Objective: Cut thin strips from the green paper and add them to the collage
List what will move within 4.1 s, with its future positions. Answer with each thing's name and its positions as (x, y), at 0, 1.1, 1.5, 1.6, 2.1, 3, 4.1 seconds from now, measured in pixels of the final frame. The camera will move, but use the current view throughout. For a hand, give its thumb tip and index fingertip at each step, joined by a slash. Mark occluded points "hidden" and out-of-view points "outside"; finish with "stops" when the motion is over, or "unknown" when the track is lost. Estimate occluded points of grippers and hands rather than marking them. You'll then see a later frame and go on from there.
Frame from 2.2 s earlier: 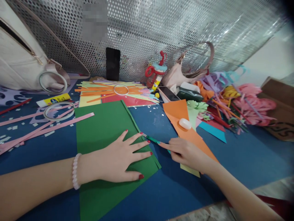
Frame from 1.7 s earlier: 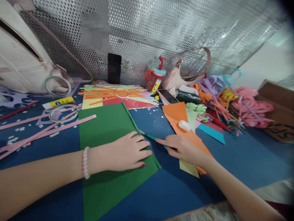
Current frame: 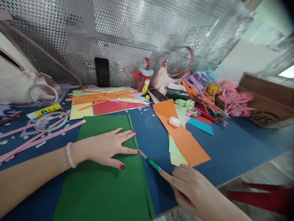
green paper sheet: (107, 167) (106, 163) (106, 164) (106, 163) (106, 163) (104, 159) (104, 159)
teal craft knife: (154, 165) (147, 145) (145, 139) (144, 137) (141, 128) (147, 122) hidden
thin green paper strip: hidden hidden hidden hidden hidden (110, 149) (99, 91)
right hand: (176, 182)/(157, 174) (162, 156)/(149, 150) (160, 150)/(147, 144) (159, 148)/(147, 143) (153, 137)/(142, 132) (147, 128)/(142, 120) (115, 85)/(117, 83)

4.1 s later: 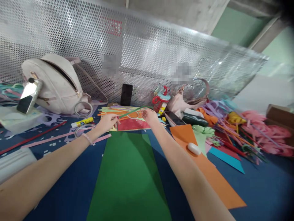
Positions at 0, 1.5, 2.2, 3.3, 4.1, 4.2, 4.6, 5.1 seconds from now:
green paper sheet: (129, 173) (129, 173) (129, 177) (147, 169) (141, 166) (140, 166) (145, 163) (148, 162)
thin green paper strip: (130, 112) (125, 115) stops
thin white ring: (133, 114) (138, 108) (133, 115) stops
left hand: (122, 120)/(120, 120) (116, 120)/(113, 120) unknown
right hand: (138, 107)/(139, 105) (134, 114)/(135, 110) (136, 128)/(136, 126) (192, 156)/(178, 149) (135, 206)/(138, 208) (129, 212)/(133, 214) (121, 209)/(125, 213) (121, 206)/(127, 213)

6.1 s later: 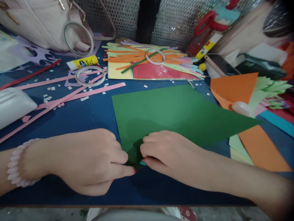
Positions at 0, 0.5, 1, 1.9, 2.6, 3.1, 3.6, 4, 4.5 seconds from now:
green paper sheet: (172, 120) (175, 120) (174, 120) (165, 119) (159, 123) (156, 121) (161, 122) (176, 145) (151, 149)
teal craft knife: hidden hidden hidden hidden hidden hidden hidden (218, 114) (207, 108)
left hand: (111, 170)/(135, 174) (108, 177)/(130, 175) (107, 183)/(124, 175) (106, 179)/(130, 175) (104, 177)/(129, 177) unknown
right hand: (143, 158)/(151, 165) (143, 157)/(151, 162) (144, 158)/(151, 162) (160, 150)/(174, 146) (196, 137)/(215, 133) (223, 126)/(240, 125) (234, 116)/(229, 120) (213, 82)/(201, 83) (195, 92)/(195, 82)

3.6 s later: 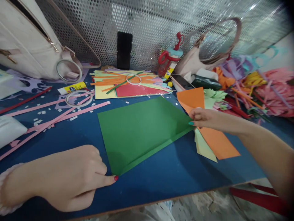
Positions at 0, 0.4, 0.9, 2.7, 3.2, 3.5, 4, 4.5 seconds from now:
green paper sheet: (140, 130) (151, 147) (133, 154) (133, 141) (131, 140) (131, 141) stops
teal craft knife: hidden (181, 119) (175, 115) (193, 188) (193, 187) (195, 187) (184, 169) (176, 153)
left hand: (92, 183)/(115, 187) (102, 173)/(130, 176) (113, 179)/(138, 159) (189, 200)/(188, 168) (181, 218)/(187, 172) outside/(188, 174) outside/(188, 174) outside/(191, 176)
right hand: (191, 119)/(190, 123) (172, 97)/(167, 98) (164, 104)/(164, 97) outside/(205, 200) (242, 219)/(205, 200) (245, 217)/(207, 200) (219, 189)/(194, 178) (200, 168)/(183, 160)

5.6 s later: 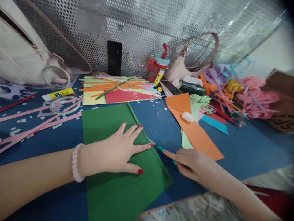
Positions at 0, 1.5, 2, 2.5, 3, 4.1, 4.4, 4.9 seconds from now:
teal craft knife: (160, 149) (147, 131) (143, 123) (136, 114) (135, 107) (140, 105) stops
thin green paper strip: hidden hidden hidden hidden hidden (148, 125) (121, 87) (122, 83)
left hand: (143, 174)/(152, 144) (130, 132)/(137, 119) unknown
right hand: (177, 159)/(161, 153) (164, 140)/(151, 134) (157, 131)/(146, 126) (151, 121)/(140, 117) (146, 113)/(137, 109) (145, 118)/(146, 120) (150, 92)/(145, 88) (121, 87)/(122, 83)

